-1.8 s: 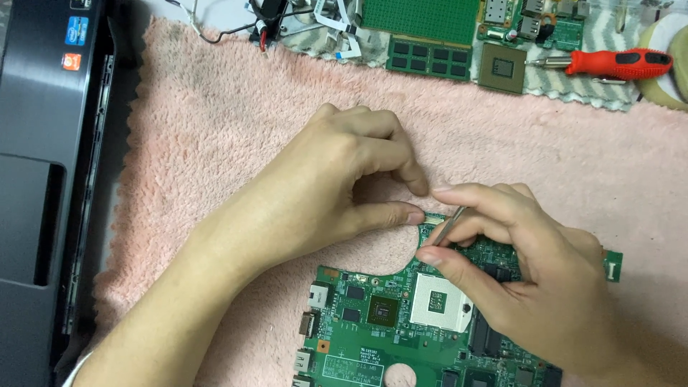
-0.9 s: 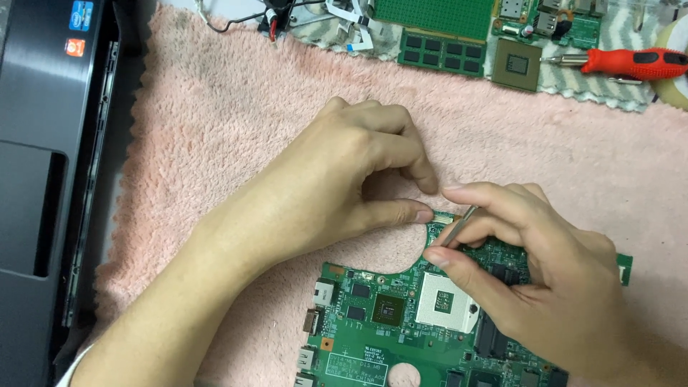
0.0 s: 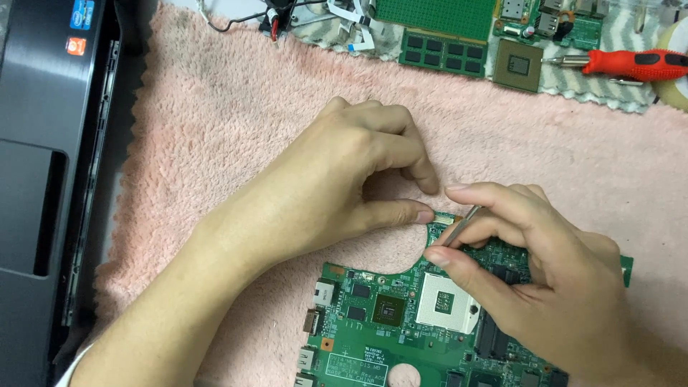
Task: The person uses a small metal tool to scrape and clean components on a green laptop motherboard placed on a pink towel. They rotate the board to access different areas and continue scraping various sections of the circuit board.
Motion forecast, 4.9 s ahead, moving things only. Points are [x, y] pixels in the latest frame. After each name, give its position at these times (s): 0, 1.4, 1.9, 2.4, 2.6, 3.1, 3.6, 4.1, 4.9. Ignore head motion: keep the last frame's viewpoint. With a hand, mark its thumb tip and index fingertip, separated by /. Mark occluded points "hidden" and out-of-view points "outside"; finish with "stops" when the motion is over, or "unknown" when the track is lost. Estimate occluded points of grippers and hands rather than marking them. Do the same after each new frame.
green laptop motherboard: [457, 328] [464, 329] [482, 348] [447, 333] [455, 348] [527, 333] [534, 277] [509, 278] [502, 273]
small silver metal tool: [458, 227] [482, 218] [651, 235] outside outside outside outside outside [670, 337]
left hand: [434, 222]/[432, 196] [436, 217]/[437, 197] [499, 244]/[473, 234] [500, 260]/[482, 222] [523, 271]/[460, 250] [491, 224]/[469, 218] [433, 266]/[428, 243] [387, 311]/[366, 224] [500, 242]/[518, 188]
right hand: [434, 256]/[454, 186] [448, 253]/[484, 188] [607, 252]/[589, 238] [660, 336]/[642, 302] outside/[667, 320] outside outside outside [574, 312]/[567, 304]

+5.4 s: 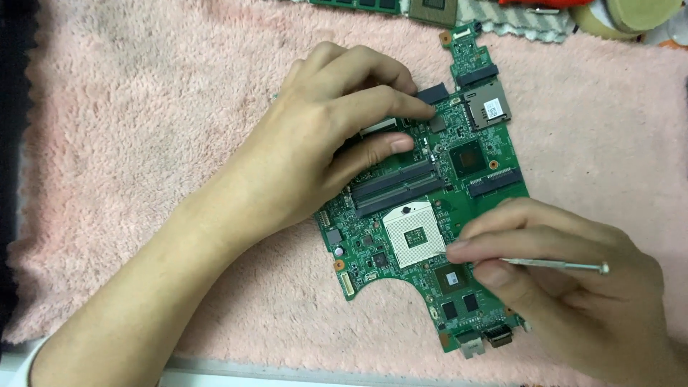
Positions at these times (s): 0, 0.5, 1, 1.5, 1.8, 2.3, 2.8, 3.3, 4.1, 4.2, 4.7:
small silver metal tool: [527, 261] [474, 285] [464, 287] [466, 283] stops
left hand: [414, 142]/[429, 116] [433, 177]/[435, 119] stops
right hand: [480, 261]/[449, 257] [427, 291]/[435, 289] [424, 283]/[432, 285] [426, 282]/[435, 287] [424, 280]/[434, 286] [426, 279]/[436, 285] [422, 277]/[435, 282] [426, 277]/[439, 285] [425, 279]/[436, 288] [429, 276]/[440, 284] [429, 274]/[441, 286]

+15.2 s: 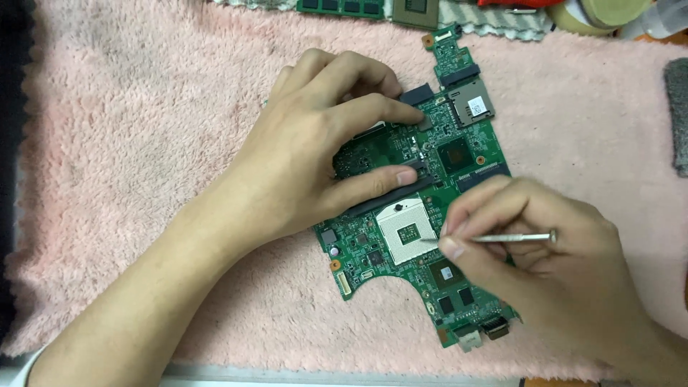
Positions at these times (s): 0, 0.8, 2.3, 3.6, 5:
small silver metal tool: [489, 239] [520, 211] [509, 315] [458, 325] [455, 318]
right hand: [449, 247]/[460, 243] [475, 231]/[475, 215] [450, 304]/[515, 329] [424, 291]/[461, 316] [420, 282]/[468, 324]

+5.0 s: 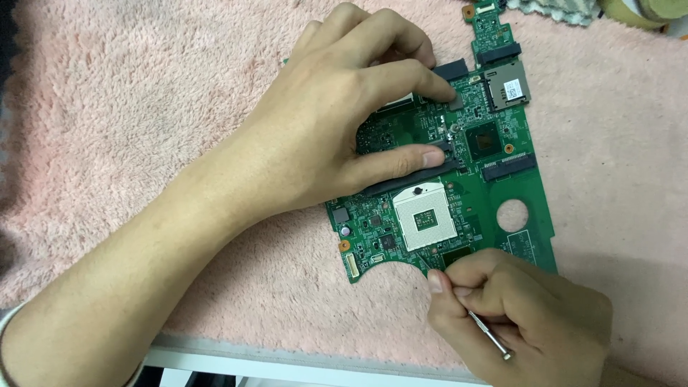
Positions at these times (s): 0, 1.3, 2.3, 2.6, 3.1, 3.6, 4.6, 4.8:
small silver metal tool: [470, 313] [476, 312] [479, 313] [479, 312] [477, 315] [499, 311] [516, 221] [506, 245]
right hand: [434, 272]/[484, 321] [439, 273]/[483, 322] [446, 271]/[487, 327] [443, 271]/[483, 318] [446, 270]/[477, 325] [443, 270]/[477, 322] [484, 244]/[468, 233] [470, 258]/[453, 249]

